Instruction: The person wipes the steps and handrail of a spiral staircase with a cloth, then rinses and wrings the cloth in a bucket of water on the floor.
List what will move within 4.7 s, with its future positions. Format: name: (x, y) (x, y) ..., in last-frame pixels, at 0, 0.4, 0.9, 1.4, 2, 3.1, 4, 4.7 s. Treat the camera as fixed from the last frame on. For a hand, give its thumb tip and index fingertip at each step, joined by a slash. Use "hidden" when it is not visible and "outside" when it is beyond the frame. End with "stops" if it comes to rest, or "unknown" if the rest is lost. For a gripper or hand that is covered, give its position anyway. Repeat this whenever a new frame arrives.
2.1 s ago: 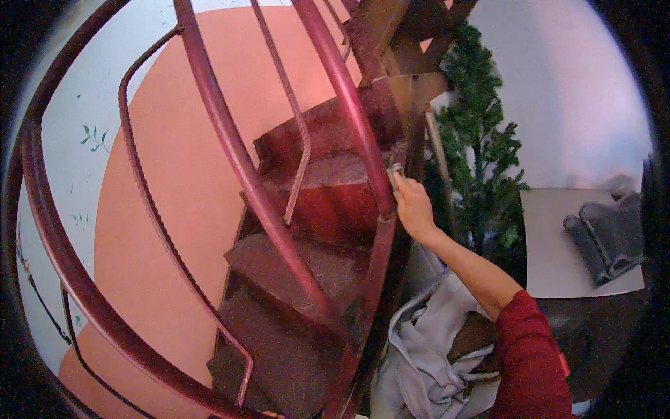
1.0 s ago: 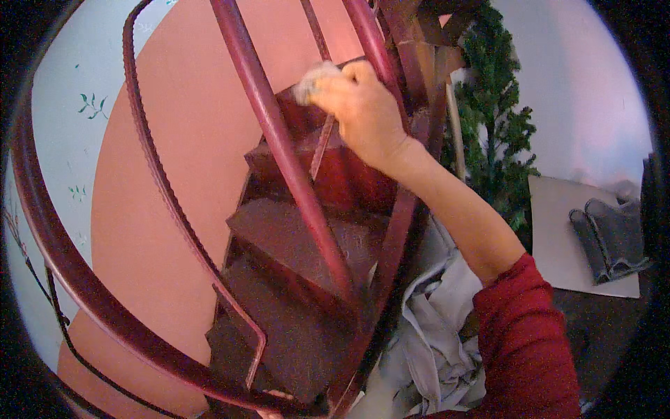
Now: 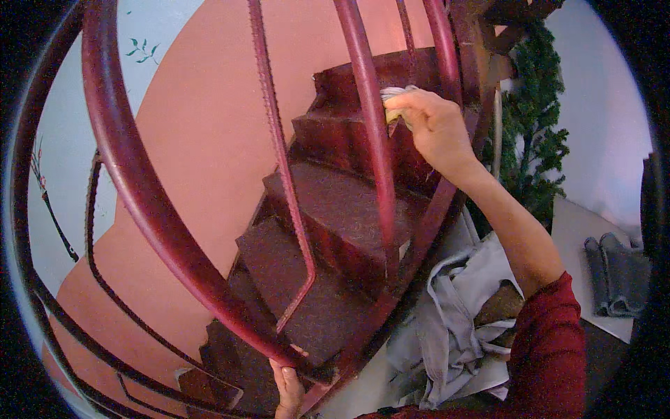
crumpled grey cleaning cloth: (395, 103) (344, 105) (319, 299) (333, 285) (230, 379) (280, 382) (325, 305) (329, 259)
left hand: (286, 367)/(283, 346) (291, 360)/(288, 344) (293, 359)/(294, 341) (305, 356)/(292, 334) (292, 409)/(289, 395) outside/(212, 409) (217, 409)/(207, 393) (222, 407)/(216, 391)
right hand: (407, 108)/(393, 106) (346, 50)/(335, 30) (344, 327)/(319, 308) (352, 318)/(321, 294) (248, 389)/(230, 375) (300, 398)/(277, 389) (326, 274)/(319, 249) (346, 271)/(328, 243)

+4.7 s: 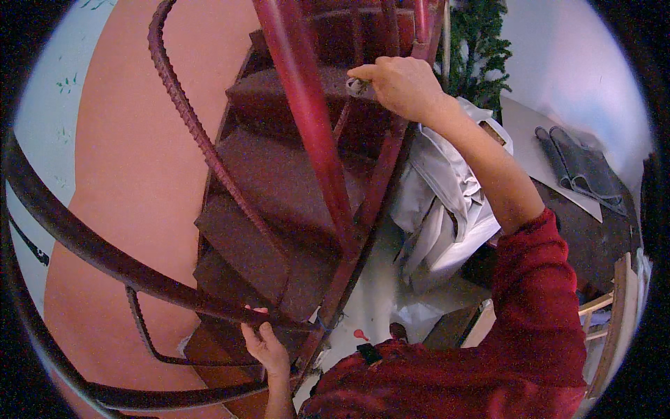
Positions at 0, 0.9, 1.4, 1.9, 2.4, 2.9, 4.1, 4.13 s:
crumpled grey cleaning cloth: (358, 84) (333, 87) (328, 121) (328, 88) (379, 150) (400, 82) (396, 112) (397, 113)
left hand: (262, 326)/(248, 309) (255, 329)/(236, 314) (252, 331)/(231, 320) (255, 329)/(234, 317) (256, 333)/(235, 321) (249, 337)/(226, 330) (252, 329)/(231, 322) (252, 330)/(231, 323)
right hand: (375, 88)/(355, 72) (355, 69)/(332, 69) (344, 93)/(323, 103) (354, 63)/(329, 66) (398, 145)/(385, 136) (399, 98)/(393, 88) (402, 115)/(396, 109) (403, 115)/(396, 110)

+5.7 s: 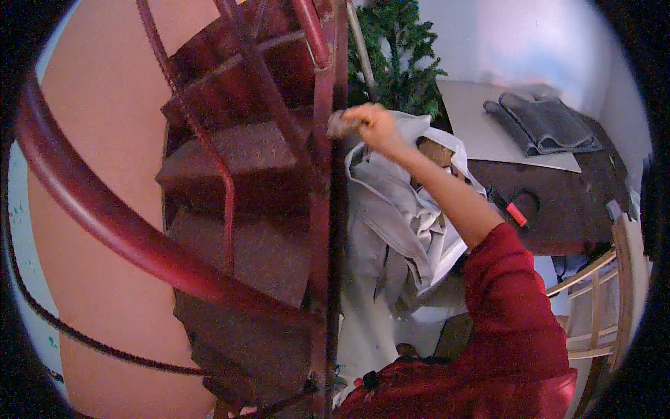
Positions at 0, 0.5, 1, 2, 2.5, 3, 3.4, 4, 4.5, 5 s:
crumpled grey cleaning cloth: (341, 124) (328, 27) (327, 43) (346, 18) (350, 80) (336, 118) (322, 159) (337, 261) (320, 297) (330, 270)
left hand: outside/(226, 413) (263, 398)/(236, 395) outside/(240, 414) outside/(246, 418) (263, 418)/(247, 418) outside outside/(232, 415) stops
right hand: (361, 123)/(346, 117) (334, 29)/(334, 20) (327, 51)/(319, 36) (349, 21)/(346, 15) (358, 77)/(355, 73) (339, 86)/(335, 80) (330, 169)/(326, 154) (340, 269)/(340, 256) (327, 305)/(322, 298) (341, 282)/(336, 274)

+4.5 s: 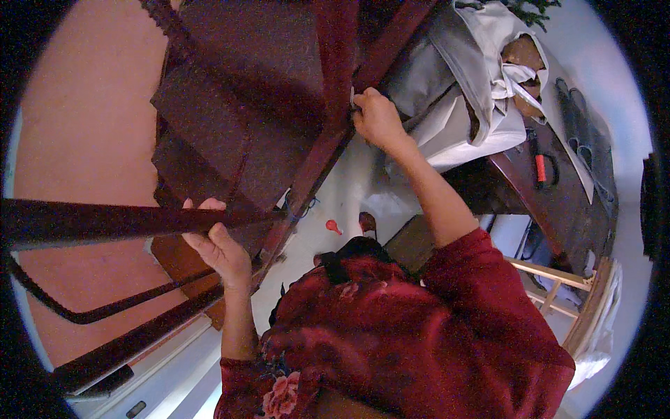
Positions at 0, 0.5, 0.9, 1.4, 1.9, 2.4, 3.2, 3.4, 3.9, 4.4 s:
crumpled grey cleaning cloth: (355, 101) (389, 74) (362, 129) (360, 122) (359, 132) (353, 126) (292, 209) (294, 199) (304, 199) (282, 242)
left hand: (214, 223)/(187, 203) (213, 227)/(184, 210) (220, 221)/(190, 201) (223, 216)/(198, 194) (221, 219)/(197, 199) (221, 216)/(194, 197) (246, 268)/(239, 251) (251, 316)/(249, 307) (254, 358)/(254, 356) (269, 369)/(272, 368)
right hand: (359, 113)/(356, 103) (395, 92)/(391, 83) (367, 140)/(368, 137) (345, 147)/(347, 144) (372, 135)/(377, 121) (352, 127)/(359, 108) (300, 216)/(293, 207) (304, 205)/(294, 194) (310, 196)/(302, 182) (286, 242)/(281, 231)

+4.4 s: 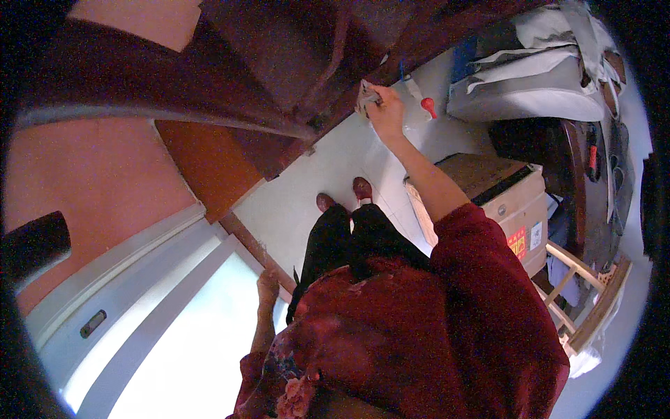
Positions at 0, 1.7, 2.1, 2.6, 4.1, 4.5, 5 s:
crumpled grey cleaning cloth: (366, 100) (339, 120) (340, 130) outside (318, 109) (318, 152) (332, 203)
left hand: (273, 272)/(275, 272) (319, 310)/(319, 305) (317, 304)/(320, 302) (304, 287)/(304, 285) (309, 292)/(308, 290) (285, 255)/(267, 240) (309, 230)/(296, 210)
right hand: (371, 100)/(371, 86) (343, 125)/(335, 116) (344, 128)/(343, 112) outside (325, 88)/(320, 76) (363, 118)/(334, 108) (379, 177)/(342, 169)

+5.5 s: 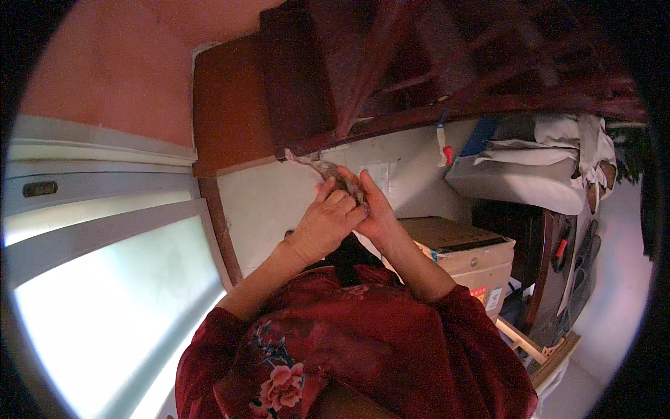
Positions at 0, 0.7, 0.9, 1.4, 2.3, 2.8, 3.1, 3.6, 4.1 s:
crumpled grey cleaning cloth: (340, 178) (316, 189) (297, 188) (342, 183) (360, 121) (372, 119) (370, 135) (328, 167) (369, 42)
left hand: (346, 221)/(359, 202) (302, 194)/(313, 193) (293, 187)/(299, 179) (336, 205)/(335, 169) (283, 246)/(282, 235) (284, 264)/(283, 255) (293, 239)/(288, 222) (338, 171)/(331, 146) (399, 69)/(378, 32)
right hand: (366, 171)/(342, 169) (333, 173)/(320, 173) (308, 194)/(306, 182) (362, 158)/(356, 151) (340, 117)/(371, 102) (348, 122)/(363, 110) (360, 132)/(362, 130) (361, 173)/(353, 163) (387, 98)/(376, 68)

